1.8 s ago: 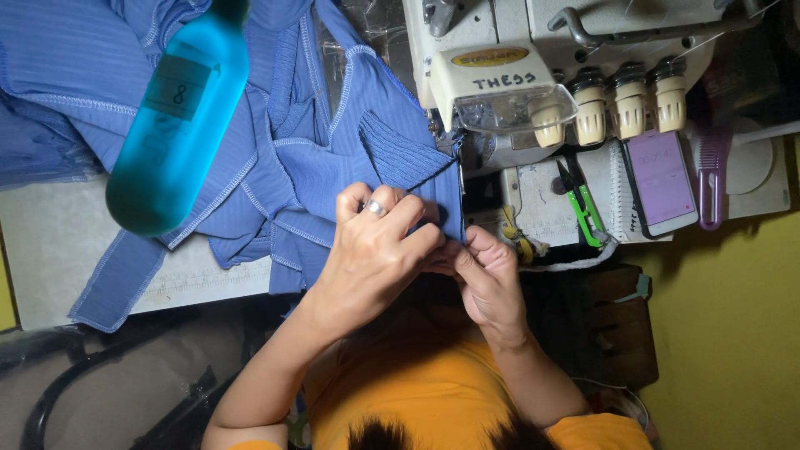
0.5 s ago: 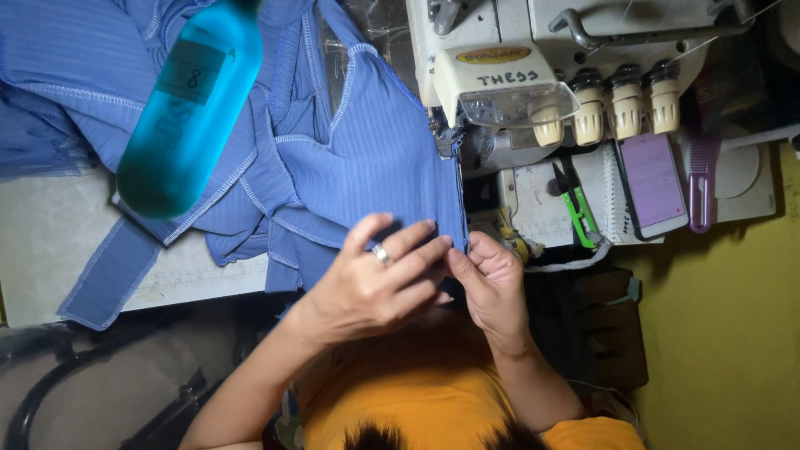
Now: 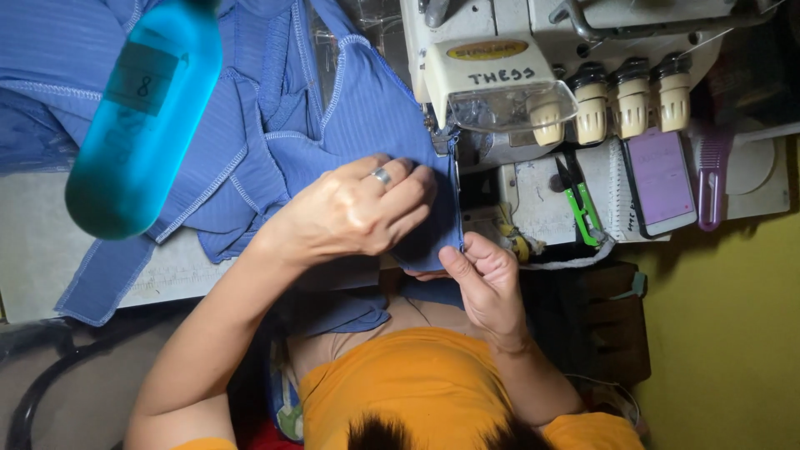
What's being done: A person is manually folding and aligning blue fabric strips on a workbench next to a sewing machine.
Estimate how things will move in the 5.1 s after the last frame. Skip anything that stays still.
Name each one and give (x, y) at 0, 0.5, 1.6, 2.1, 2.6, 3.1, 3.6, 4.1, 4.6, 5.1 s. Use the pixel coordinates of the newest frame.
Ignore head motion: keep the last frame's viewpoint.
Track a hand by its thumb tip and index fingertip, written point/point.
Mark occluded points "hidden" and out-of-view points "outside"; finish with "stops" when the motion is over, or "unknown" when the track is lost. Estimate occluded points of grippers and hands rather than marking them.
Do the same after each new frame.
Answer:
blue ribbed garment with straps: (300, 144) (280, 130) (263, 141) (269, 148) (273, 145) (275, 153) (290, 187) (291, 199) (291, 178) (279, 188)
left hand: (420, 195)/(430, 187) (413, 149)/(410, 146) (408, 164)/(412, 116) (411, 188)/(395, 176) (436, 221)/(436, 155) (419, 250)/(413, 169) (258, 320)/(262, 305) (422, 368)/(406, 373) (191, 291)/(225, 337) (287, 332)/(328, 370)
right hand: (443, 249)/(430, 254) (443, 210)/(439, 241) (458, 189)/(442, 243) (387, 239)/(394, 243) (444, 260)/(445, 274) (443, 252)/(441, 256) (470, 298)/(484, 274) (429, 370)/(418, 377) (606, 399)/(600, 398) (532, 338)/(527, 317)

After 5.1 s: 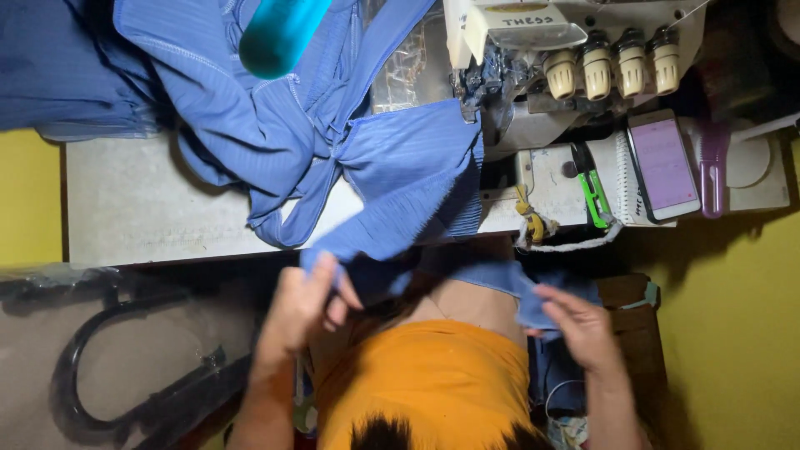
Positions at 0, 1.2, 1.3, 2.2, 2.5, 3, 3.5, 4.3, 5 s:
blue ribbed garment with straps: (328, 148) (329, 144) (327, 145) (243, 79) (307, 94) (363, 60) (345, 96) (342, 98) (339, 108)
left hand: (333, 256)/(363, 301) (434, 234)/(412, 221) (426, 222)/(405, 213) (376, 123)/(363, 82) (413, 68)/(410, 81) (378, 106)/(333, 77) (367, 190)/(367, 203) (399, 223)/(402, 225) (295, 220)/(310, 198)
right hand: (546, 312)/(541, 291) (748, 338)/(735, 305) (708, 333)/(698, 298) (404, 203)/(403, 188) (393, 203)/(395, 194) (405, 275)/(412, 272) (446, 197)/(463, 175) (419, 235)/(439, 202) (429, 202)/(444, 183)

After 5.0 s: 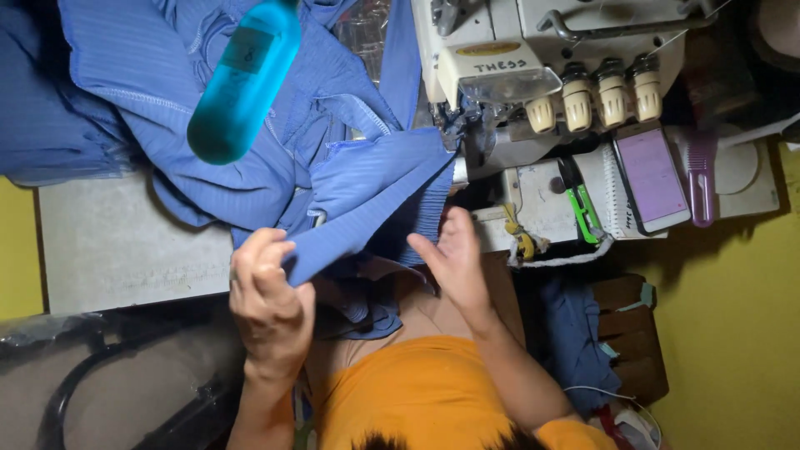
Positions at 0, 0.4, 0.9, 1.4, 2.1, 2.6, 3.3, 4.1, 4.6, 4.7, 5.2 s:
blue ribbed garment with straps: (312, 156) (318, 160) (330, 164) (327, 155) (316, 115) (315, 135) (319, 161) (324, 168) (327, 168) (328, 166) (314, 142)
left hand: (273, 273)/(286, 254) (402, 351)/(369, 334) (435, 309)/(451, 296) (456, 298)/(464, 275) (450, 203)/(446, 167) (434, 141)/(412, 106) (437, 305)/(440, 296) (452, 306)/(452, 301) (450, 327)/(462, 317) (456, 327)/(464, 310) (438, 234)/(421, 180)
right hand: (415, 238)/(429, 217) (437, 293)/(448, 312) (447, 313)/(440, 278) (473, 292)/(466, 299) (461, 225)/(447, 206) (450, 193)/(441, 182) (475, 270)/(444, 267) (500, 285)/(473, 327) (465, 319)/(464, 288) (473, 322)/(467, 287) (453, 329)/(460, 319)

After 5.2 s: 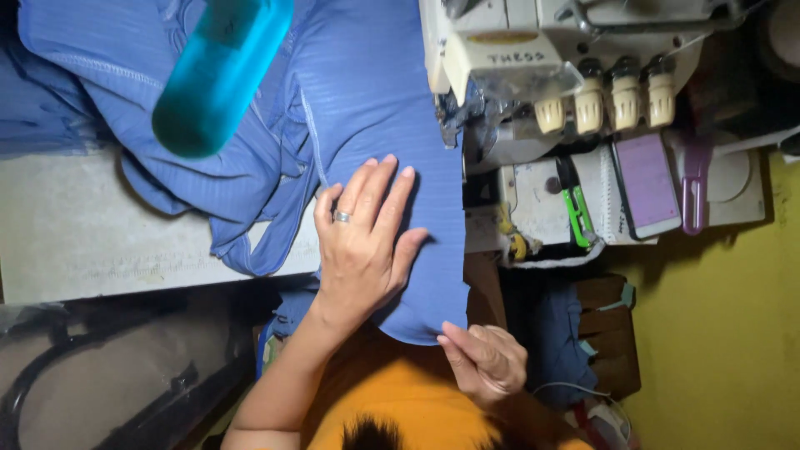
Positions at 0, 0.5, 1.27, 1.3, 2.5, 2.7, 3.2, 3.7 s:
blue ribbed garment with straps: (300, 131) (289, 105) (290, 106) (289, 107) (298, 117) (294, 122) (306, 135) (309, 139)
left hand: (431, 238)/(416, 179) (417, 158)/(421, 131) (427, 140)/(414, 107) (427, 136)/(413, 104) (440, 207)/(449, 157) (448, 197)/(458, 143) (433, 214)/(450, 197) (487, 259)/(490, 260)
right hand: (441, 334)/(450, 325) (437, 259)/(443, 238) (454, 172)/(442, 148) (454, 172)/(442, 148) (446, 253)/(433, 239) (450, 242)/(437, 211) (481, 265)/(476, 255) (500, 265)/(486, 266)

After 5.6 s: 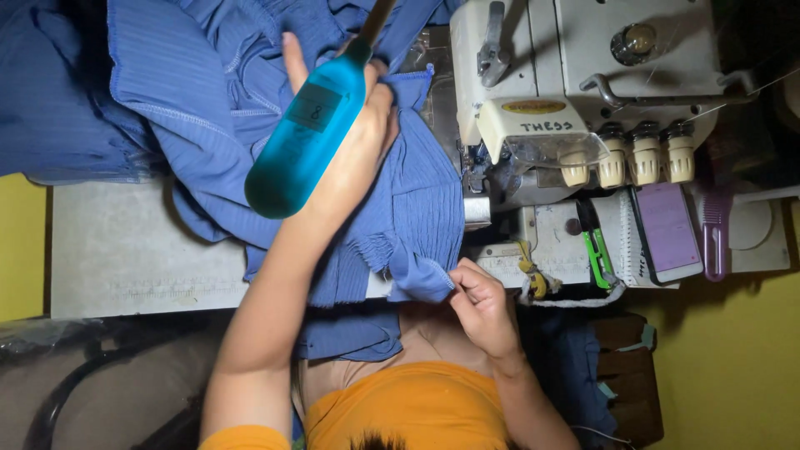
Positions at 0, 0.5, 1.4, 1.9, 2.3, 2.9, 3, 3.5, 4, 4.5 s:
blue ribbed garment with straps: (281, 138) (268, 154) (266, 149) (268, 147) (267, 147) (332, 158) (329, 165) stops
left hand: (393, 101)/(379, 110) (430, 196)/(429, 168) (417, 213)/(422, 209) (407, 190)/(418, 190) (417, 200)/(422, 186) (435, 181)/(420, 191) (447, 192)/(438, 199) (460, 215)/(469, 195) (468, 213)/(481, 187) (470, 278)/(489, 237)
right hand: (450, 283)/(441, 292) (464, 267)/(459, 263) (451, 196)/(452, 206) (446, 172)/(454, 188) (441, 175)/(444, 177) (473, 203)/(454, 184) (473, 203)/(455, 183) (466, 224)/(496, 189) (479, 245)/(482, 262) (495, 273)/(471, 281)

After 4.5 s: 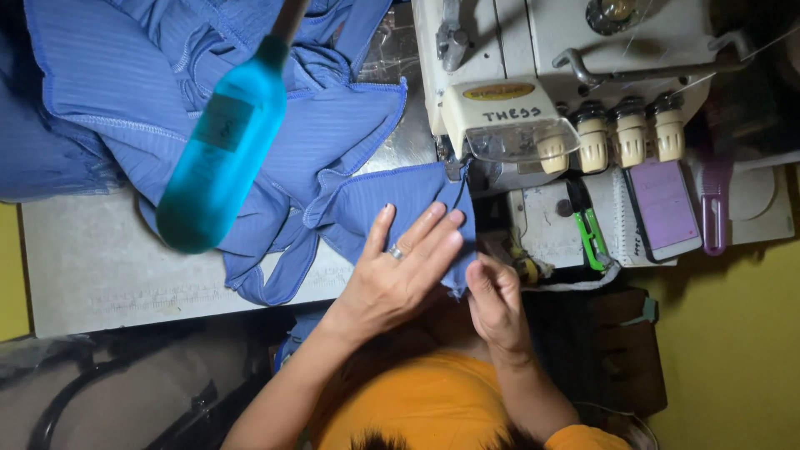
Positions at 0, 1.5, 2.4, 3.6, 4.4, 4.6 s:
blue ribbed garment with straps: (300, 169) (307, 184) (292, 192) (294, 203) (299, 201) (303, 201)
left hand: (450, 279)/(465, 237) (452, 295)/(461, 286) (455, 279)/(439, 280) (387, 282)/(392, 282) (399, 296)/(408, 282) (440, 318)/(449, 295)
right hand: (480, 269)/(456, 278) (449, 288)/(441, 281) (461, 276)/(445, 267) (454, 276)/(460, 311) (459, 274)/(481, 309) (461, 276)/(465, 303)

